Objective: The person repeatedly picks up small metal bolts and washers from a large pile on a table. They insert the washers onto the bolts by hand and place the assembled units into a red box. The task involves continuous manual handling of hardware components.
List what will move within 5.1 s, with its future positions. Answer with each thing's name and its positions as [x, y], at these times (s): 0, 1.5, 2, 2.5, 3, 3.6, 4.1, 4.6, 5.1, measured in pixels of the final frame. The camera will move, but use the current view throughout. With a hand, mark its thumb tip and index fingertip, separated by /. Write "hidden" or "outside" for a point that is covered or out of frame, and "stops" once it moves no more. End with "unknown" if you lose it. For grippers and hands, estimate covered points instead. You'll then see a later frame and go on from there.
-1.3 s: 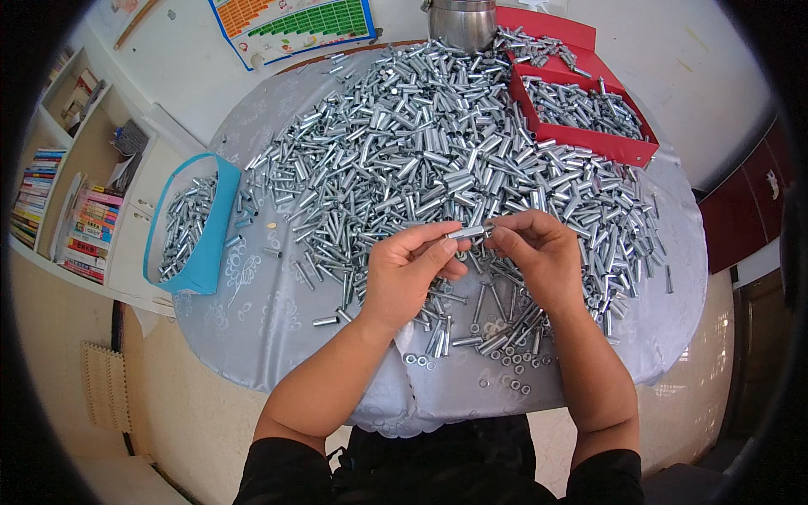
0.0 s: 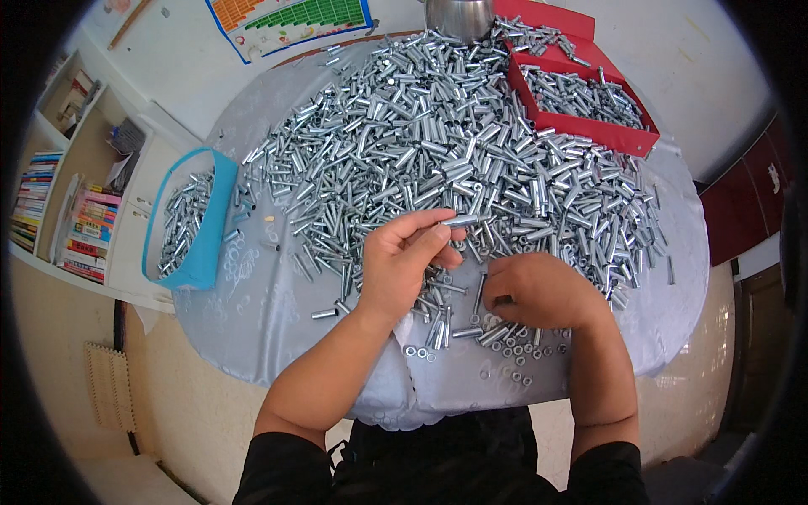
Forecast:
right hand: [502, 302]/[496, 297] [491, 279]/[487, 269] [488, 323]/[482, 315] [505, 292]/[493, 281] [496, 324]/[488, 320] [500, 240]/[500, 230] [497, 234]/[499, 228] [493, 237]/[496, 222] [511, 212]/[508, 211]

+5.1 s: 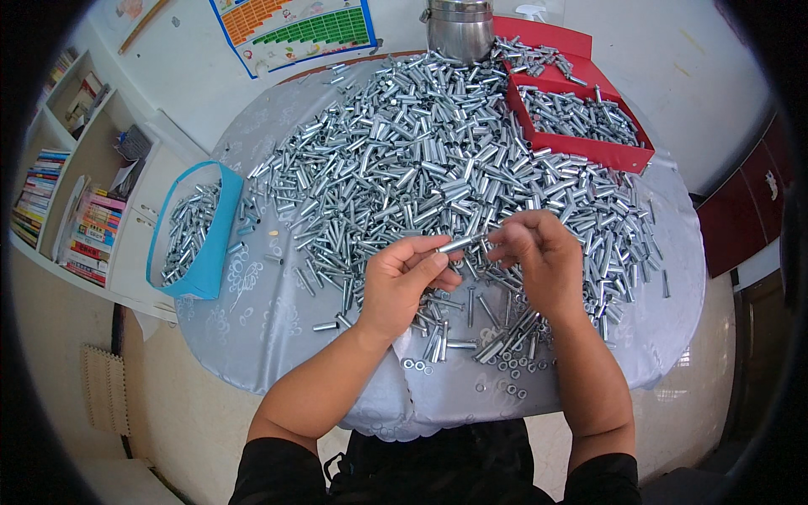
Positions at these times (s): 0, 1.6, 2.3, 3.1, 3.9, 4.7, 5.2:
right hand: [506, 230]/[503, 229] [501, 232]/[492, 234] [488, 249]/[486, 245] [491, 247]/[492, 260] [487, 247]/[484, 251] [577, 189]/[546, 198] [550, 198]/[534, 210]

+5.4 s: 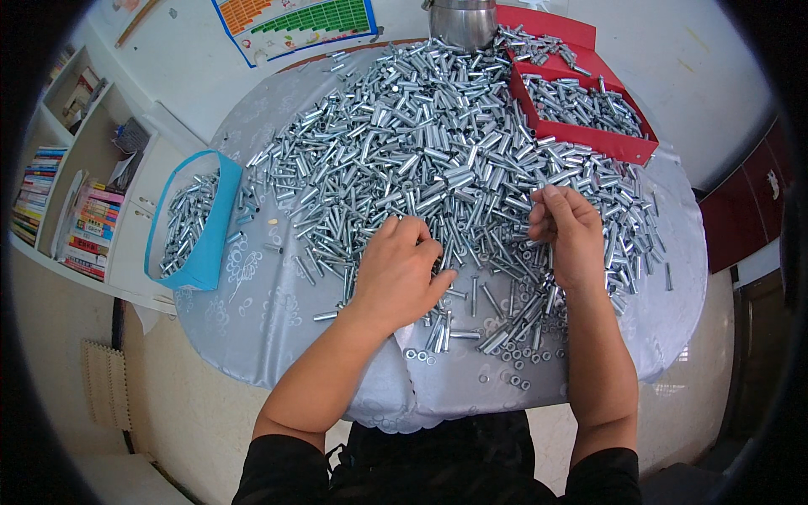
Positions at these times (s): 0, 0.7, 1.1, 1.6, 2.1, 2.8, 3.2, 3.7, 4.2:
silver threaded bolt: hidden [452, 261] [444, 246] [447, 242] [463, 238] [464, 239] [460, 241] stops
silver metal sleeve: hidden hidden hidden hidden hidden [510, 218] [490, 229] [471, 238] [462, 240]
left hand: [447, 274]/[436, 258] [443, 266]/[438, 258] [440, 251]/[435, 243] [442, 248]/[436, 240] [448, 247]/[445, 239] [447, 250]/[445, 241] [448, 249]/[446, 240] [451, 257]/[456, 230] [449, 248]/[454, 234]
right hand: [551, 188]/[535, 200] [536, 257]/[532, 256] [538, 322]/[538, 293] [516, 288]/[517, 267] [519, 309]/[511, 291] [519, 210]/[509, 206] [502, 221]/[496, 216] [491, 245]/[484, 229] [489, 248]/[489, 243]

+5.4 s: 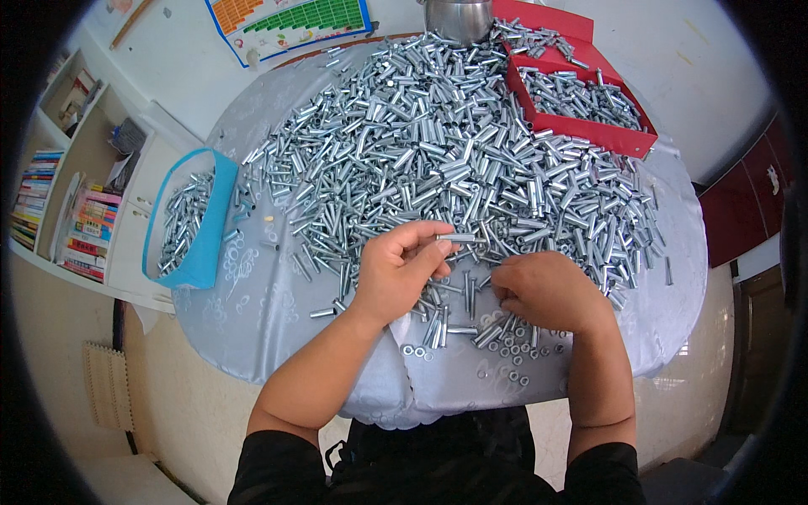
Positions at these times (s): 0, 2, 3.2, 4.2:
right hand: [510, 296]/[511, 293] [507, 277]/[505, 276] [490, 289]/[492, 285] [494, 232]/[495, 229]

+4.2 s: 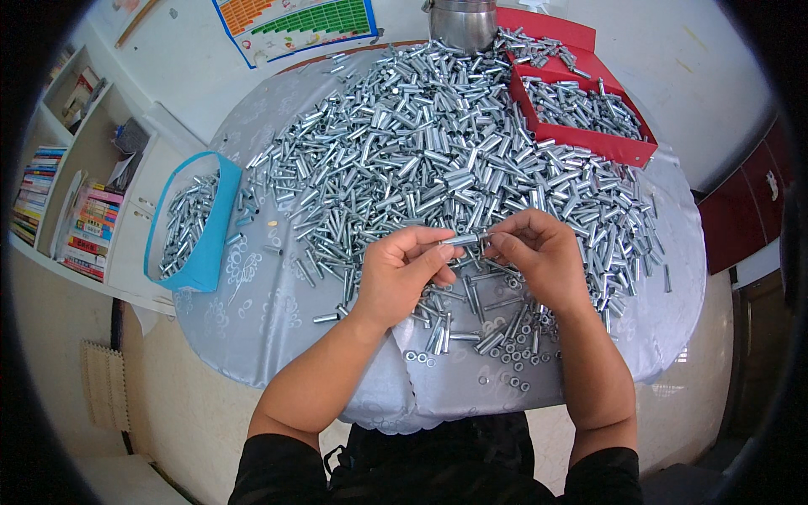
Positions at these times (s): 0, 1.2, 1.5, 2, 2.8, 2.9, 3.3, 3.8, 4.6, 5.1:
silver threaded bolt: [461, 240] [467, 242] [450, 223] [446, 220] [468, 248] stops
silver metal sleeve: [462, 240] [468, 242] [450, 223] [446, 220] [469, 247] stops
small metal washer: [485, 237] [486, 240] [463, 220] [458, 216] [486, 245] [485, 245] [483, 243] [482, 240] [483, 238] hidden
small metal nut: hidden hidden hidden [453, 279] [491, 243] [490, 244] [489, 242] [489, 239] [490, 235] hidden
left hand: [446, 250]/[453, 235] [447, 251]/[455, 239] [431, 234]/[437, 223] [428, 232]/[433, 219] [451, 256]/[456, 240] stops
right hand: [497, 240]/[497, 238] [496, 246]/[493, 240] [477, 282]/[472, 274] [467, 282]/[461, 272] [493, 236]/[490, 255] [493, 235]/[491, 256] [490, 243]/[487, 245] [498, 221]/[489, 243] [490, 244]/[487, 240] [487, 245]/[481, 238]

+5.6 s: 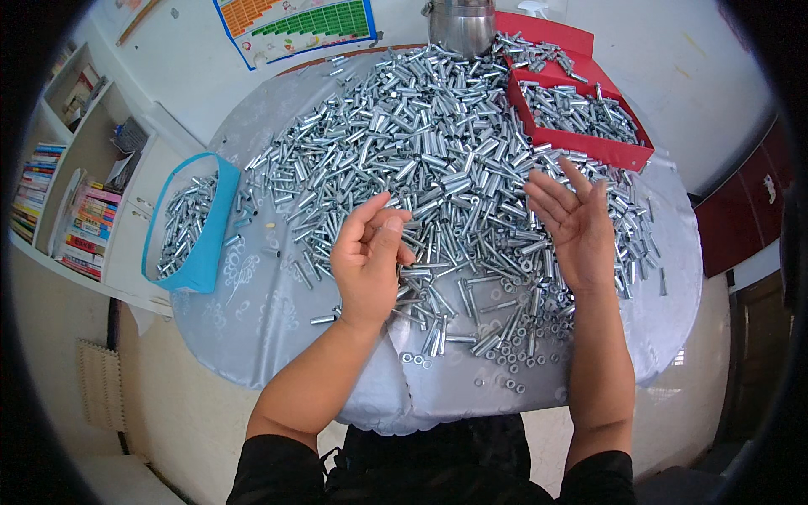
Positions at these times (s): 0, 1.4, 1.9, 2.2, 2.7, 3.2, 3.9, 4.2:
silver threaded bolt: hidden hidden [431, 244] [369, 211] [376, 201] [420, 221] [447, 243] [449, 252]
silver metal sleeve: hidden hidden hidden hidden hidden [461, 264] [469, 246] [463, 251]
left hand: [395, 222]/[390, 198] [429, 276]/[440, 264] [439, 248]/[437, 243] [375, 204]/[379, 201] [382, 206]/[386, 190] [414, 228]/[417, 211] [431, 237]/[439, 232] [442, 248]/[454, 233]
right hand: [601, 176]/[556, 167] [546, 196]/[529, 208] [544, 197]/[529, 209] [486, 260]/[484, 252] [461, 302]/[458, 292] [479, 274]/[485, 264] [483, 257]/[485, 244] [478, 260]/[479, 249]

